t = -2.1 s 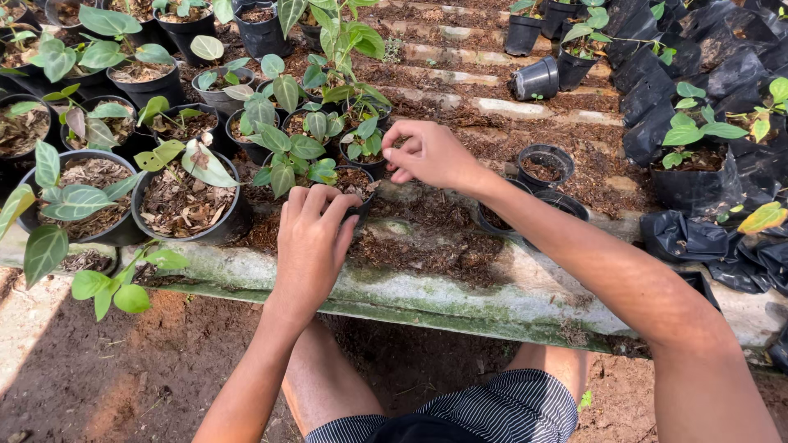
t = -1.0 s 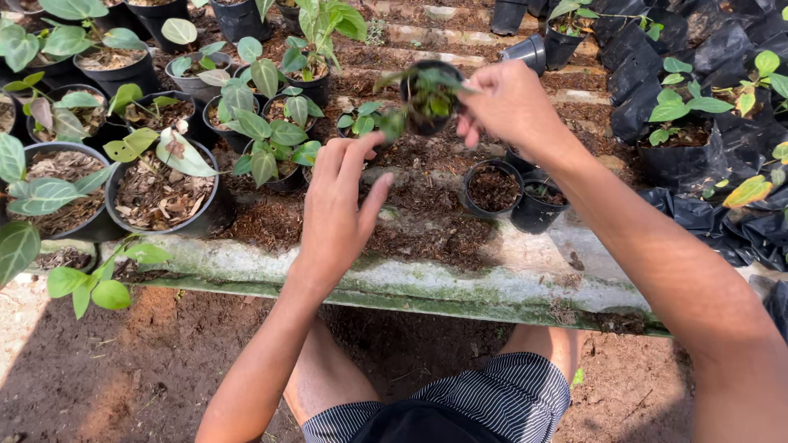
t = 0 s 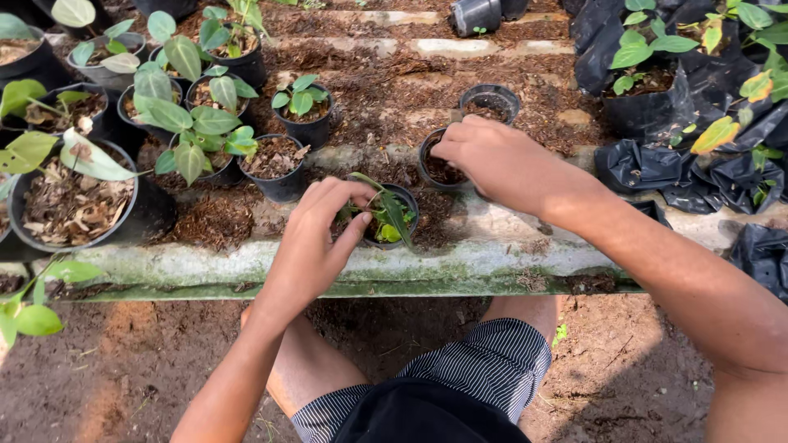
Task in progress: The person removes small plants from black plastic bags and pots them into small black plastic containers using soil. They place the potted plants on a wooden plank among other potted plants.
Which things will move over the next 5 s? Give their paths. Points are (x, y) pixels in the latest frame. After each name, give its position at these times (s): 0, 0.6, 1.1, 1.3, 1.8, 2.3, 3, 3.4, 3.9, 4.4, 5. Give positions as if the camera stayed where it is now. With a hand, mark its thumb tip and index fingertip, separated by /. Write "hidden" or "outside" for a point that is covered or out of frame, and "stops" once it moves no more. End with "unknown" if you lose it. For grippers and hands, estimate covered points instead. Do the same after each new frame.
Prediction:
small black pot with dark-leaved seedling: (388, 217) (386, 215) (385, 218) (381, 221) (380, 217) (380, 215) (376, 213) (376, 204) (357, 205) (369, 205) (368, 211)
light green weed sprig: (390, 226) (390, 226) (390, 226) (390, 226) (385, 195) (386, 205) (392, 185) (392, 166) (391, 170) (405, 158) (473, 224)
left hand: (367, 218)/(370, 194) (374, 203)/(380, 153) (370, 207)/(362, 186) (360, 199)/(353, 185) (345, 209)/(344, 200) (368, 220)/(358, 199) (373, 219)/(364, 211) (365, 218)/(358, 209) (336, 183)/(328, 181) (359, 188)/(350, 180) (371, 217)/(378, 197)
right hand: (449, 172)/(433, 156) (435, 210)/(433, 201) (406, 214)/(387, 185) (384, 224)/(374, 203) (394, 187)/(395, 178) (410, 212)/(388, 200) (398, 196)/(390, 186) (388, 175)/(384, 167) (387, 181)/(383, 175) (404, 165)/(398, 165) (483, 233)/(469, 235)

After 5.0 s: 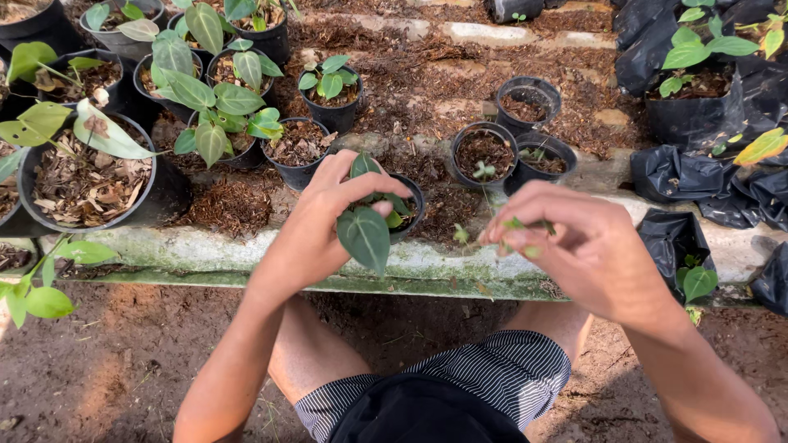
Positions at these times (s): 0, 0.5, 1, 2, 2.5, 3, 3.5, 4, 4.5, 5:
small black pot of soil: (483, 156) (483, 156) (476, 157) (474, 161) (456, 137) (453, 156) (460, 163) (461, 168) (473, 169) (473, 165)
light green weed sprig: (505, 229) (386, 326) (362, 335) stops
left hand: (392, 212)/(402, 192) (376, 225)/(385, 205) (396, 198)/(389, 180) (384, 189)/(395, 149) (384, 162)/(389, 82) (447, 190)/(470, 73) (443, 194)/(489, 57) (442, 190)/(489, 84) (453, 191)/(481, 133) (452, 188)/(478, 128)
right hand: (509, 236)/(493, 237) (418, 335)/(380, 304) (490, 163)/(477, 141) (495, 182)/(490, 164) (504, 173)/(485, 152) (470, 177)/(459, 125) (491, 178)/(439, 148) (490, 174)/(439, 168) (468, 181)/(455, 171) (479, 174)/(454, 160)

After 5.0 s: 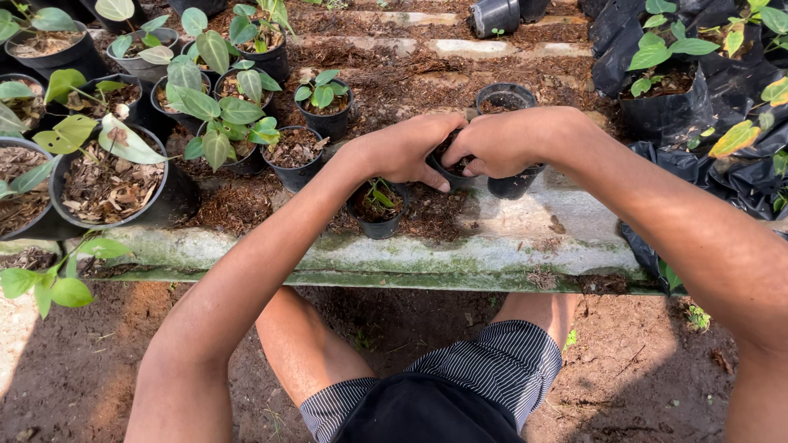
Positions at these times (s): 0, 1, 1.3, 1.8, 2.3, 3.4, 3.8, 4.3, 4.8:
small black pot of soil: (456, 162) (441, 159) (441, 159) (441, 159) (441, 159) (452, 173) (446, 169) (441, 170) (440, 164)
left hand: (446, 193)/(468, 135) (405, 211)/(407, 161) (393, 185)/(395, 162) (377, 166)/(375, 151) (388, 162)/(381, 144) (436, 198)/(460, 136) (428, 197)/(466, 139) stops
right hand: (470, 178)/(447, 166) (460, 156)/(436, 136) (439, 189)/(411, 176) (404, 214)/(377, 204) (435, 215)/(399, 206) (485, 184)/(439, 167) (467, 194)/(429, 173) (464, 189)/(426, 186) (457, 185)/(438, 183)

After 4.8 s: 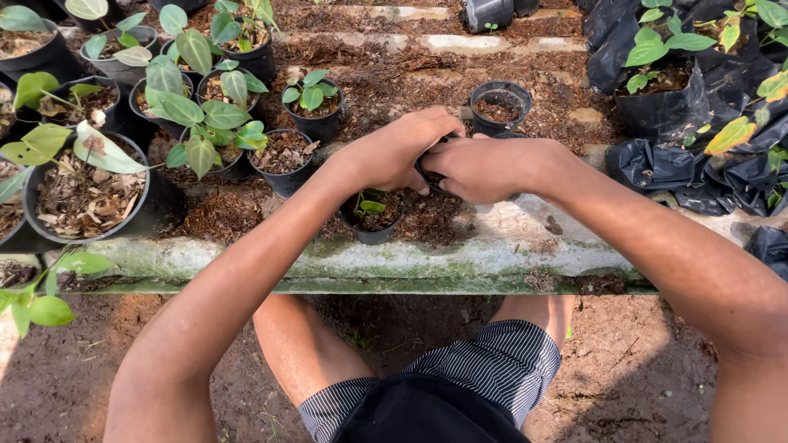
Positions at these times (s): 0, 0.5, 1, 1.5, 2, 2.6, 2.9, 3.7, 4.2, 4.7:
small black pot with dark-leaved seedling: (372, 215) (372, 215) (372, 215) (372, 215) (372, 215) (372, 215) (372, 215) (391, 206) (383, 212) (369, 216)
left hand: (425, 195)/(458, 138) (425, 192)/(463, 131) (425, 189)/(464, 127) (418, 182)/(454, 107) (382, 162)/(377, 154) (372, 149)/(371, 142) (370, 158)/(376, 147) (377, 211)/(400, 165) (379, 226)/(401, 190) (364, 230)/(387, 179)
right hand: (451, 185)/(432, 182) (450, 183)/(440, 177) (454, 178)/(443, 179) (458, 153)/(437, 140) (459, 138)/(442, 118) (468, 126)/(447, 110) (462, 122)/(440, 105) (428, 111)/(408, 96) (386, 176)/(374, 176) (374, 178)/(357, 179)

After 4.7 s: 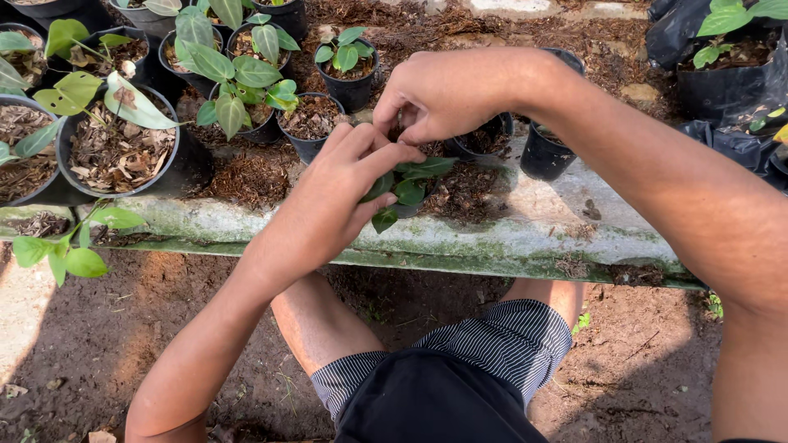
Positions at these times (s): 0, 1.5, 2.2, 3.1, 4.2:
left hand: (391, 204)/(420, 152) (438, 148)/(450, 109) (362, 181)/(353, 137) (394, 208)/(396, 181) (382, 187)/(389, 161)
right hand: (404, 151)/(386, 150) (418, 205)/(403, 184) (488, 196)/(454, 164) (458, 187)/(429, 186) (499, 169)/(478, 154)

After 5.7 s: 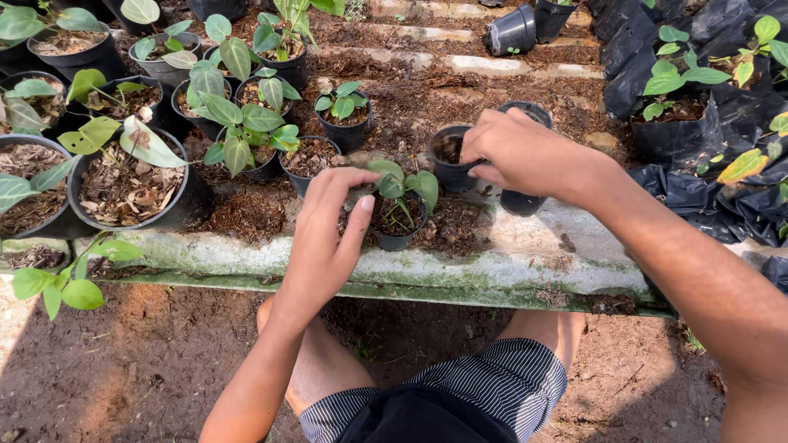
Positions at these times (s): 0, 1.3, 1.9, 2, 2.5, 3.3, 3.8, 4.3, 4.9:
small black pot of soil: (454, 156) (482, 100) stops
left hand: (368, 199)/(372, 177) (376, 218)/(364, 175) (391, 157)/(398, 139) (394, 171)/(398, 146) (424, 194)/(419, 186) (391, 223)/(399, 198) (383, 210)/(388, 200) (389, 199)/(389, 184) (394, 191)/(400, 160)
right hand: (471, 184)/(464, 172) (439, 79)/(417, 53) (444, 60)/(435, 62) (437, 50)/(434, 35) (462, 93)/(447, 75) (437, 153)/(420, 136) (403, 191)/(378, 172) (434, 201)/(407, 197) (458, 201)/(403, 201)

